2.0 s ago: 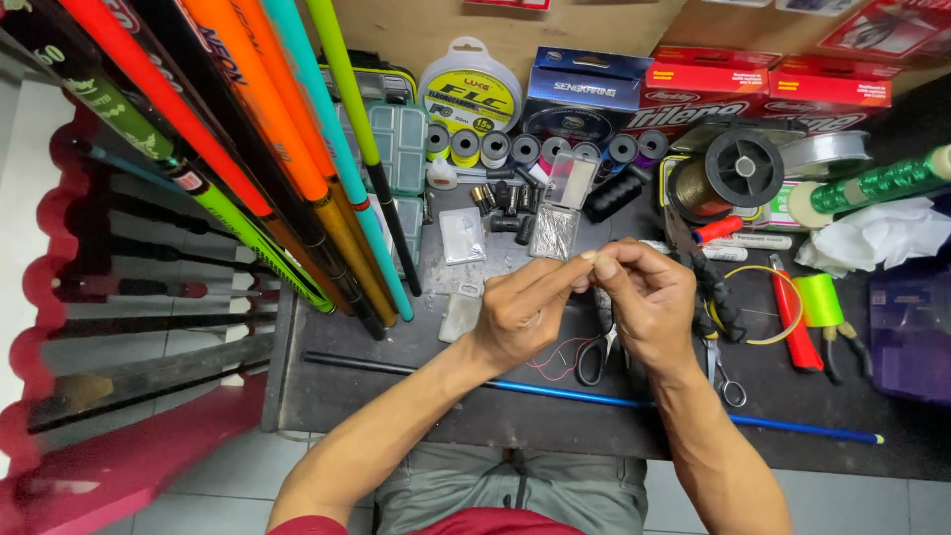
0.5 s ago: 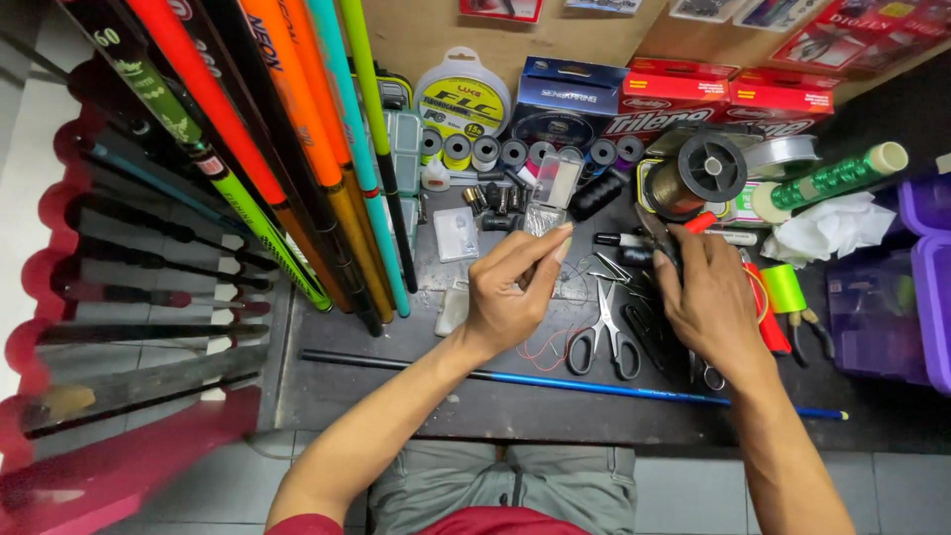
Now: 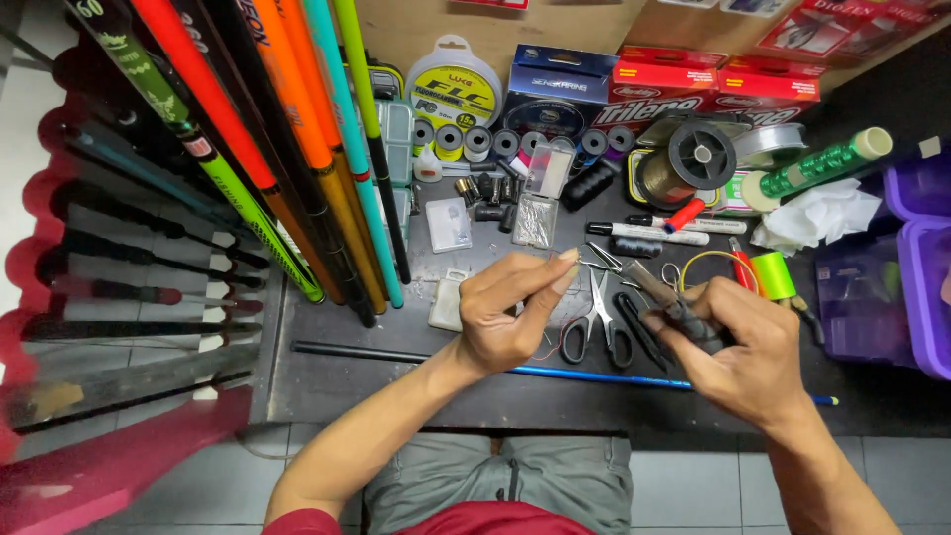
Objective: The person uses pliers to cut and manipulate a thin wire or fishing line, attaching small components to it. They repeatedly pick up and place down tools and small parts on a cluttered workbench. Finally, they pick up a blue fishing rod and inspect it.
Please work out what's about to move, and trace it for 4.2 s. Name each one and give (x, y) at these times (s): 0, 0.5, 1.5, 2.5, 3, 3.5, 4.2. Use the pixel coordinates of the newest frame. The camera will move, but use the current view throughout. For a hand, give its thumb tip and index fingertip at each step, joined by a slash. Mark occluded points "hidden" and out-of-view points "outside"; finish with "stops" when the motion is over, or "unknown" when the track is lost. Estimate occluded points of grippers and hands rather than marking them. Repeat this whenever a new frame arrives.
black-handled combination pliers: (678, 312) (655, 370) (664, 370) (665, 396) (664, 379) (667, 392) (668, 393)
left hand: (567, 277)/(569, 258) (563, 348)/(570, 338) (574, 343)/(586, 338) (572, 356)/(588, 359) (572, 349)/(583, 357) (572, 355)/(582, 357) (578, 354)/(591, 357)
right hand: (650, 317)/(705, 339) (631, 382)/(677, 389) (666, 372)/(737, 407) (632, 413)/(667, 422) (645, 387)/(716, 405) (632, 404)/(665, 409) (630, 400)/(664, 399)

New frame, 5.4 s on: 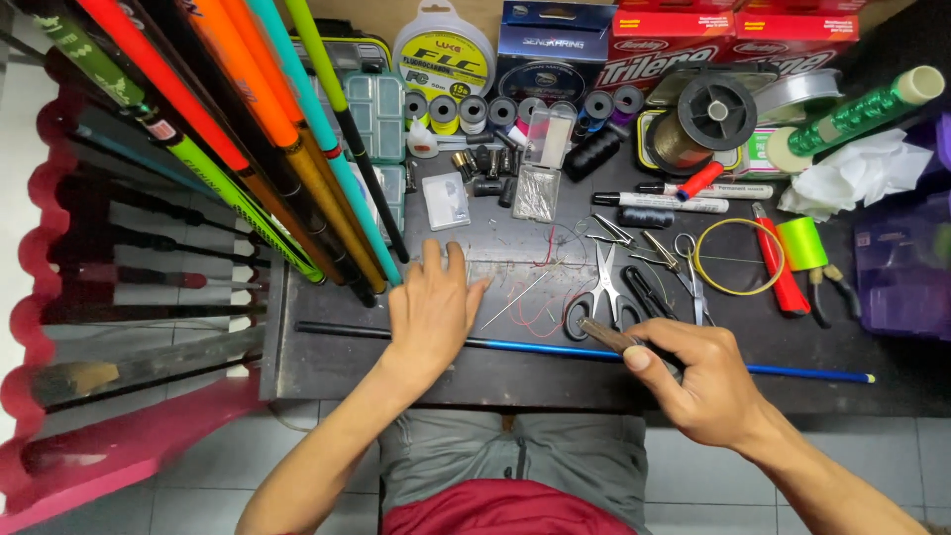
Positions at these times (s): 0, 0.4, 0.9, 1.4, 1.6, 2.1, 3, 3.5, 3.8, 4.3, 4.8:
black-handled combination pliers: (636, 351) (622, 344) (595, 365) (612, 376) (616, 374) (611, 303) (604, 195) (585, 195) (577, 209) (581, 215) (585, 219)
small frosted plastic case: (450, 273) (486, 296) (501, 336) (514, 356) (518, 360) (484, 322) (455, 289) stops
left hand: (485, 282)/(449, 254) (502, 299)/(499, 266) (509, 297)/(542, 293) (536, 315)/(555, 325) (542, 321)/(557, 332) (545, 296)/(537, 274) (544, 158)/(515, 114) (530, 157)/(528, 141) (530, 172)/(528, 156) (531, 168)/(533, 160) (530, 177)/(527, 170)
right hand: (634, 351)/(627, 350) (613, 340)/(611, 350) (585, 368)/(592, 363) (608, 386)/(607, 372) (609, 384)/(610, 366) (569, 344)/(592, 341) (568, 206)/(619, 232) (555, 206)/(596, 230) (549, 223)/(583, 253) (553, 225)/(595, 244) (559, 228)/(597, 243)

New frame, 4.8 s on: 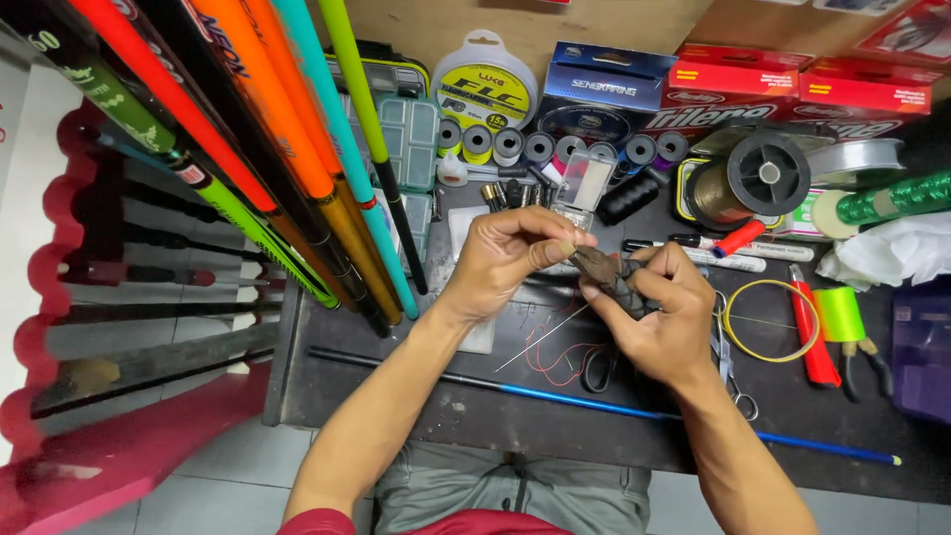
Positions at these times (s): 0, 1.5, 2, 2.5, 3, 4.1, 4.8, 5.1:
black-handled combination pliers: (621, 282) (624, 274) (622, 280) (620, 281) (621, 274) (653, 256) (687, 232) (672, 237)
left hand: (574, 247)/(571, 239) (569, 235)/(571, 231) (568, 252)/(568, 240) (570, 254)/(569, 240) (565, 239)/(564, 228) (511, 249)/(507, 266) (542, 286)/(524, 288) (574, 345)/(569, 323)
right hand: (593, 289)/(632, 309) (615, 270)/(641, 297) (604, 276)/(633, 303) (596, 284)/(630, 304) (601, 274)/(632, 298) (626, 257)/(658, 283) (662, 238)/(689, 260) (654, 246)/(676, 250)

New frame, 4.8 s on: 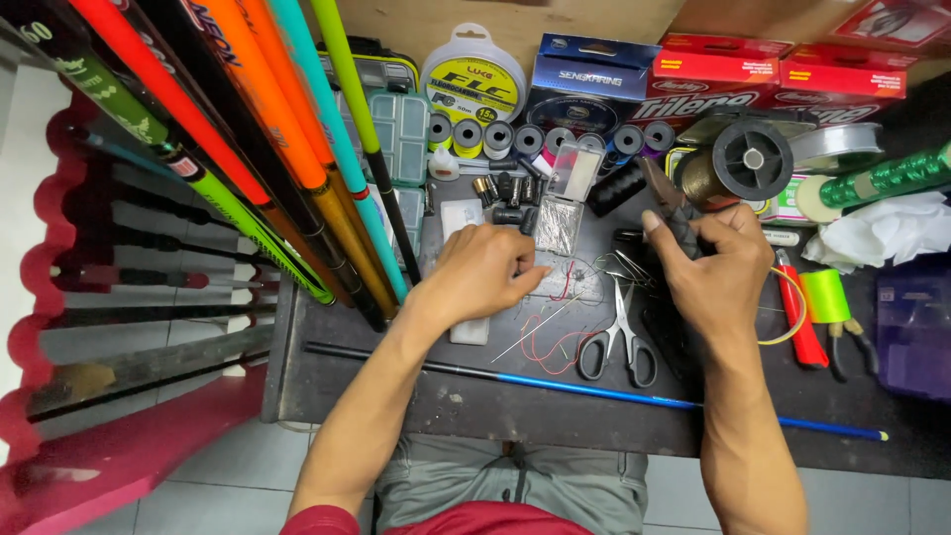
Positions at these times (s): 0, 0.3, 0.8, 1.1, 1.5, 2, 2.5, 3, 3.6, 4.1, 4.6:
black-handled combination pliers: (678, 217) (662, 223) (659, 221) (660, 218) (659, 213) (678, 230) stops
thin straight metal wire: (535, 330) (548, 327) (570, 322) (583, 319) (545, 250) (529, 203) (521, 201) (544, 200) (538, 228) (534, 226) (537, 212)
left hand: (537, 272)/(519, 276) (570, 331)/(564, 310) (561, 332)/(570, 306) (567, 330)/(580, 320) (547, 246)/(565, 228) (526, 209)/(535, 189) (526, 207)/(537, 195) (545, 217)/(558, 212) (560, 234)/(565, 225) (568, 226)/(570, 227) (564, 223)/(564, 235)
right hand: (653, 223)/(680, 243) (645, 232)/(668, 235) (642, 235)/(667, 235) (645, 224)/(664, 221) (585, 242)/(589, 233) (555, 239)/(566, 244) (572, 228)/(570, 229) (586, 206)/(580, 212) (582, 207)/(577, 211) (588, 208)/(580, 209) (581, 225)/(578, 223)

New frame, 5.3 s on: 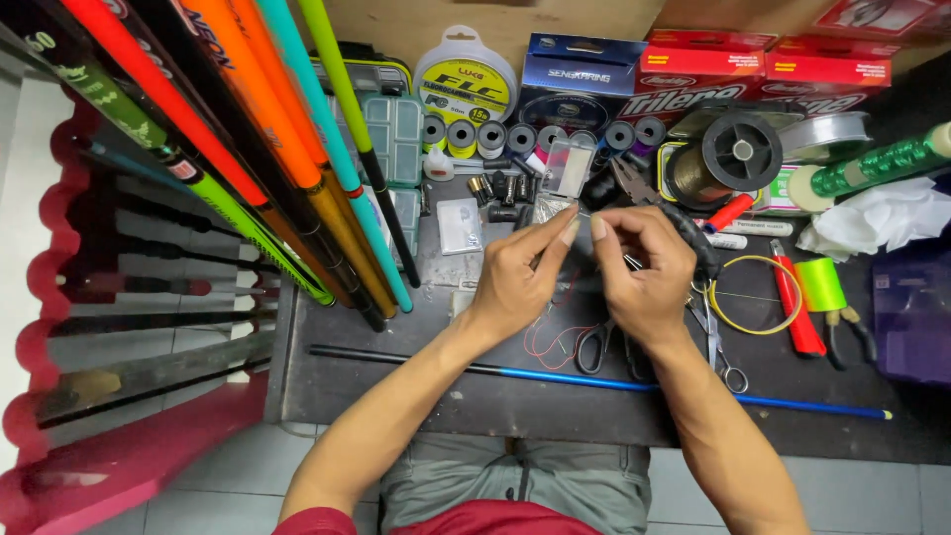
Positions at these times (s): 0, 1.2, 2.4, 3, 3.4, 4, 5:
thin straight metal wire: (581, 215) hidden (586, 222) hidden hidden hidden (557, 245)
left hand: (569, 229)/(581, 205) (573, 246)/(594, 228) (565, 236)/(579, 217) (575, 251)/(603, 237) (567, 252)/(594, 239) (566, 254)/(590, 241) (550, 230)/(559, 209)
right hand: (596, 219)/(599, 216) (598, 230)/(598, 230) (619, 227)/(611, 228) (601, 242)/(594, 221) (603, 241)/(594, 226) (603, 236)/(593, 233) (622, 232)/(661, 195)

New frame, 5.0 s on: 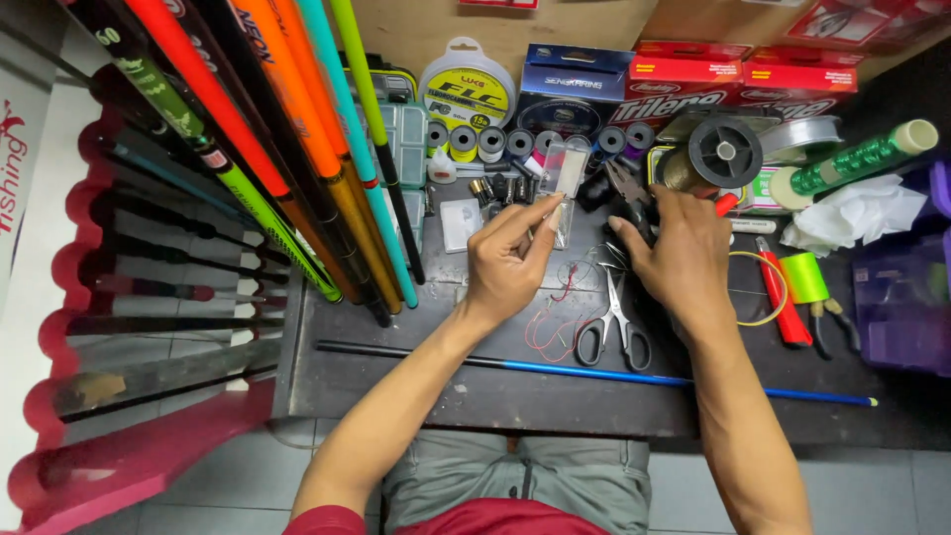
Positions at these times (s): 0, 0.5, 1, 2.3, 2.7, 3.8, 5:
black-handled combination pliers: (645, 211) (658, 230) (676, 300) (666, 298) (662, 318) (670, 306) (660, 316)
thin straight metal wire: (559, 232) (580, 242) (606, 255) (608, 257) hidden hidden hidden
left hand: (552, 219)/(560, 197) (562, 234)/(570, 211) (578, 267)/(586, 252) (585, 260)/(589, 257) (585, 266)/(596, 267) stops
right hand: (617, 225)/(653, 190) (635, 230)/(651, 201) (654, 312)/(702, 325) (655, 300)/(718, 327) (638, 332)/(672, 347) (663, 306)/(709, 333) (633, 323)/(691, 347)

